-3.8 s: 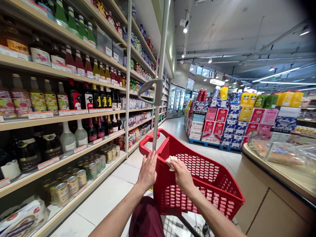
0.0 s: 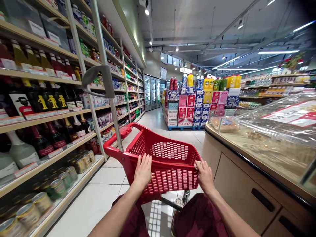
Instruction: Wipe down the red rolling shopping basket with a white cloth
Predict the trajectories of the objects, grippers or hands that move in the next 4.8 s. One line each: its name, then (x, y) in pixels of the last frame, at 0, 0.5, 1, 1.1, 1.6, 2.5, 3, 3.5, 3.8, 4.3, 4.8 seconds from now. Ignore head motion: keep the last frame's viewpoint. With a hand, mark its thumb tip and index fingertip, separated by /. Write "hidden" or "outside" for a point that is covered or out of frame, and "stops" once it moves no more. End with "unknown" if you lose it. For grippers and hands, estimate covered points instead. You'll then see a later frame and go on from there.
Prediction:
white cloth: (197, 165) (194, 166) (181, 164) (168, 165) (154, 164) (114, 129) (112, 116) (111, 156) (122, 172) (136, 166) (168, 160)
left hand: (150, 171)/(152, 158) (152, 173)/(153, 159) (147, 173)/(148, 159) (145, 173)/(147, 158) (136, 174)/(139, 158) (105, 171)/(104, 153) (103, 166)/(102, 148) (106, 169)/(106, 152) (121, 174)/(120, 163) (137, 166)/(140, 168) (135, 165)/(137, 153)
right hand: (196, 170)/(189, 161) (194, 171)/(189, 161) (186, 169)/(181, 160) (179, 170)/(172, 161) (164, 169)/(157, 160) (117, 138)/(108, 135) (113, 134)/(103, 133) (116, 163)/(109, 161) (129, 174)/(120, 168) (141, 172)/(137, 160) (172, 166)/(164, 157)

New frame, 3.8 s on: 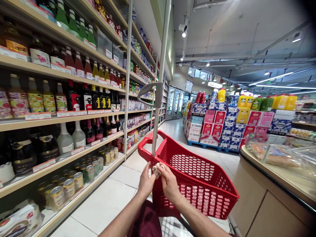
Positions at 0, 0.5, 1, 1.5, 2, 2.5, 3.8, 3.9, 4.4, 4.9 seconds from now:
white cloth: (157, 171) (170, 169) (200, 173) (219, 181) (220, 182) (216, 182) (207, 181) (225, 185) (213, 180) (190, 171)
left hand: (155, 172)/(154, 162) (172, 170)/(173, 172) (167, 169)/(168, 157) (174, 178)/(176, 165) (176, 179)/(177, 165) (176, 179)/(178, 165) (176, 182)/(178, 168) (177, 182)/(178, 168) (173, 181)/(173, 166) (164, 171)/(165, 157)
right hand: (163, 174)/(156, 167) (173, 177)/(171, 164) (204, 182)/(195, 169) (220, 193)/(210, 177) (222, 195)/(214, 179) (220, 196)/(213, 181) (218, 193)/(213, 185) (224, 194)/(218, 185) (218, 191)/(209, 177) (199, 184)/(191, 170)

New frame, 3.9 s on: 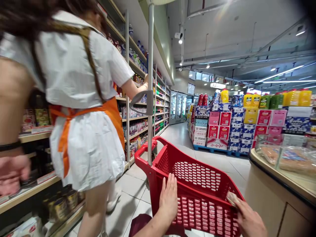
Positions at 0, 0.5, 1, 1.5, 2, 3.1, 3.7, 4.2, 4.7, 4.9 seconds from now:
white cloth: (232, 198) (217, 192) (190, 182) (181, 179) (168, 173) (164, 174) (178, 180) (197, 186) (212, 190) (204, 189)
left hand: (176, 196)/(176, 179) (171, 195)/(171, 176) (161, 183)/(162, 167) (159, 185)/(162, 169) (149, 173)/(151, 162) (144, 176)/(146, 162) (144, 180)/(146, 162) (168, 190)/(169, 173) (171, 193)/(172, 174) (175, 195)/(175, 175)
right hand: (231, 209)/(224, 198) (223, 206)/(213, 189) (201, 197)/(190, 181) (182, 191)/(173, 178) (163, 181)/(157, 170) (166, 184)/(161, 172) (185, 194)/(176, 180) (205, 202)/(196, 187) (217, 204)/(209, 189) (210, 200)/(203, 187)

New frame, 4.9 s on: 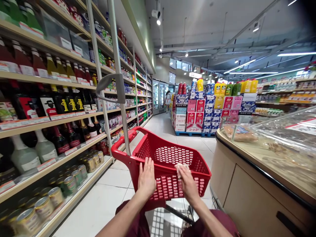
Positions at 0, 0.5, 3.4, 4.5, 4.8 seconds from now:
white cloth: (181, 169) (172, 173) (197, 170) (157, 164) (137, 160)
left hand: (156, 179)/(155, 161) (168, 177)/(165, 170) (157, 167)/(159, 162) (135, 165)/(139, 158) (127, 163)/(127, 155)
right hand: (185, 177)/(180, 167) (178, 177)/(175, 168) (201, 179)/(194, 170) (158, 172)/(151, 161) (139, 173)/(132, 162)

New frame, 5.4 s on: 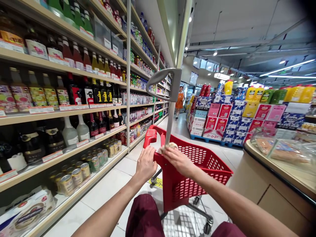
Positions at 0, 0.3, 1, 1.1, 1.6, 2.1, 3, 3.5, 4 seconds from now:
white cloth: (169, 148) (177, 164) (226, 161) (233, 161) (232, 157) (212, 152) (191, 145) (212, 154) (205, 152)
red rolling shopping basket: (188, 168) (193, 165) (195, 165) (196, 166) (192, 159) (192, 158) (194, 162) (195, 163) (198, 165)
left hand: (154, 160)/(156, 149) (162, 159)/(164, 149) (189, 151)/(184, 143) (192, 152)/(186, 143) (201, 166)/(198, 150) (220, 163)/(216, 148) (201, 154)/(202, 151) (212, 158)/(212, 153) (208, 158)/(207, 152)
right hand: (170, 159)/(161, 154) (182, 171)/(172, 163) (242, 172)/(229, 161) (243, 170)/(230, 157) (226, 164)/(215, 150) (224, 149)/(226, 139) (226, 159)/(222, 148) (228, 162)/(227, 150) (230, 163)/(228, 151)

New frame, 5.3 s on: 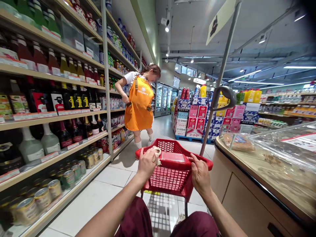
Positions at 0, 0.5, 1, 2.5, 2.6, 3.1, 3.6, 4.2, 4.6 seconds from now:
white cloth: (156, 154) (174, 154) (168, 152) (164, 147) (162, 152) (169, 152) (170, 154) (192, 154) (182, 152)
left hand: (164, 157)/(166, 154) (174, 160)/(176, 156) (168, 160)/(171, 154) (168, 163)/(169, 149) (165, 163)/(164, 150) (163, 160)/(161, 152) (161, 161)/(159, 153) (161, 162)/(158, 154) (159, 163)/(156, 154)
right hand: (194, 164)/(190, 154) (192, 157)/(188, 152) unknown

